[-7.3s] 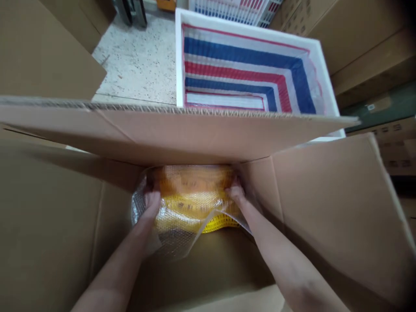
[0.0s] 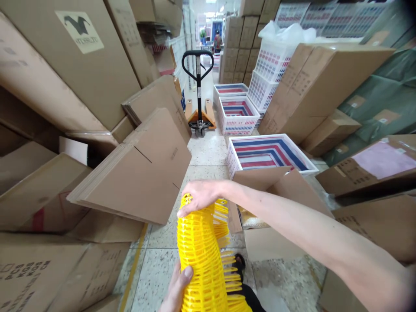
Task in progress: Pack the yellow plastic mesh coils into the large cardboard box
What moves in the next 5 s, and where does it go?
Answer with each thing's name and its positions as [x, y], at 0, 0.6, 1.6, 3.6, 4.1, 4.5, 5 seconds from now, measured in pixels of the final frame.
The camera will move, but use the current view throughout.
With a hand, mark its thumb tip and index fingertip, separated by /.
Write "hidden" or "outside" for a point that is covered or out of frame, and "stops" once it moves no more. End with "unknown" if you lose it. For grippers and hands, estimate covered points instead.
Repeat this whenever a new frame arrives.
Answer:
long yellow plastic mesh coil: [203, 258] [213, 267] [212, 266] hidden hidden [200, 293] [187, 270]
short yellow plastic mesh coil: hidden hidden hidden hidden [213, 246] [209, 237] [180, 238]
left hand: [187, 264]/[194, 248] [204, 282]/[199, 251] [190, 229]/[199, 231] unknown
right hand: [177, 220]/[194, 209] [187, 226]/[202, 219] [189, 220]/[184, 219] unknown

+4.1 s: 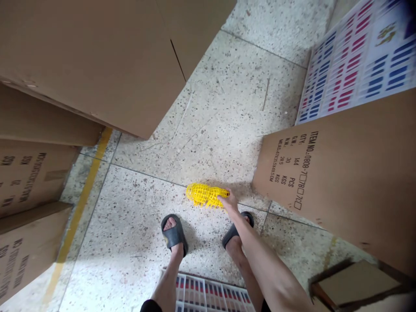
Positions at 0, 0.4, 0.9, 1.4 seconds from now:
short yellow plastic mesh coil: [216, 197] [237, 215] hidden hidden
left hand: [173, 216]/[181, 210] outside unknown
right hand: [219, 196]/[224, 189] [243, 227]/[237, 196] unknown

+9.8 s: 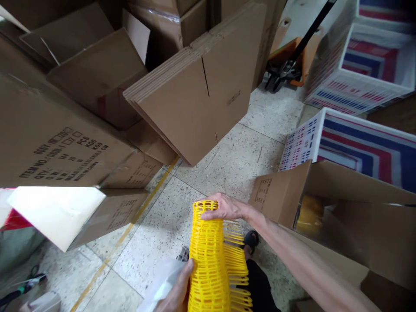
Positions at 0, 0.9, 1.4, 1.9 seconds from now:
long yellow plastic mesh coil: [209, 260] [204, 242] hidden hidden
small yellow plastic mesh piece: hidden [216, 191] [211, 193] [208, 194]
left hand: [191, 251]/[210, 256] [195, 218]/[203, 223] unknown

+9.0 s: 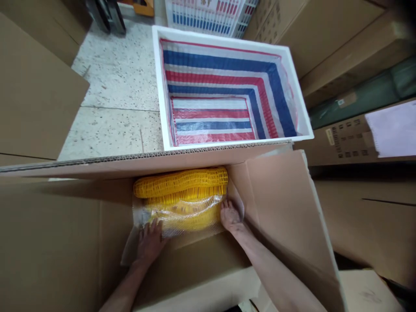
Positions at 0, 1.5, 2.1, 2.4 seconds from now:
left hand: [166, 234]/[164, 220] [162, 189]/[157, 187] [197, 184]/[195, 172] [197, 184]/[195, 172]
right hand: [226, 211]/[221, 202] [220, 189]/[229, 181] [218, 190]/[227, 177] [216, 188]/[224, 177]

